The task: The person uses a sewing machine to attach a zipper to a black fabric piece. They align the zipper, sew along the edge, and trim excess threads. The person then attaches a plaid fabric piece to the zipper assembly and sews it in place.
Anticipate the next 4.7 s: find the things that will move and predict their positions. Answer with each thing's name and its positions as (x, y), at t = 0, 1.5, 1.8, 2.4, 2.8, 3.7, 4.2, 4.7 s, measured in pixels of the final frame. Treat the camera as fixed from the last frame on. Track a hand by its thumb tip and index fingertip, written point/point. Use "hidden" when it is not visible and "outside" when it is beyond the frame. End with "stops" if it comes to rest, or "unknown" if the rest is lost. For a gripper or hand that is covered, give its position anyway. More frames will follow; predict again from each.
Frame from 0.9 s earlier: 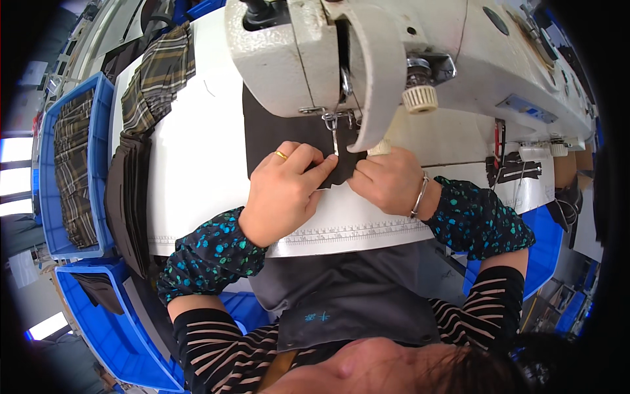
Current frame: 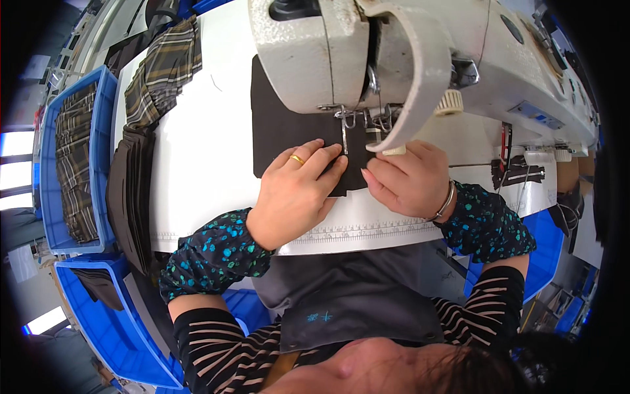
black fabric piece with zipper: (315, 138) (316, 129) (314, 118) (314, 115) (314, 114) (317, 117) (322, 113) (404, 123)
left hand: (324, 194)/(345, 158) (335, 170)/(342, 145) (333, 154)/(337, 131) (334, 151)/(336, 129) (337, 157)/(338, 133) (338, 155)/(335, 130) (336, 151)/(334, 128) (329, 148)/(333, 129)
right hand: (371, 176)/(372, 168) (362, 167)/(348, 143) (362, 157)/(365, 152) (364, 151)/(356, 140) (378, 128)/(373, 126) (362, 150)/(371, 140) (362, 147)/(371, 139) (364, 162)/(363, 145)

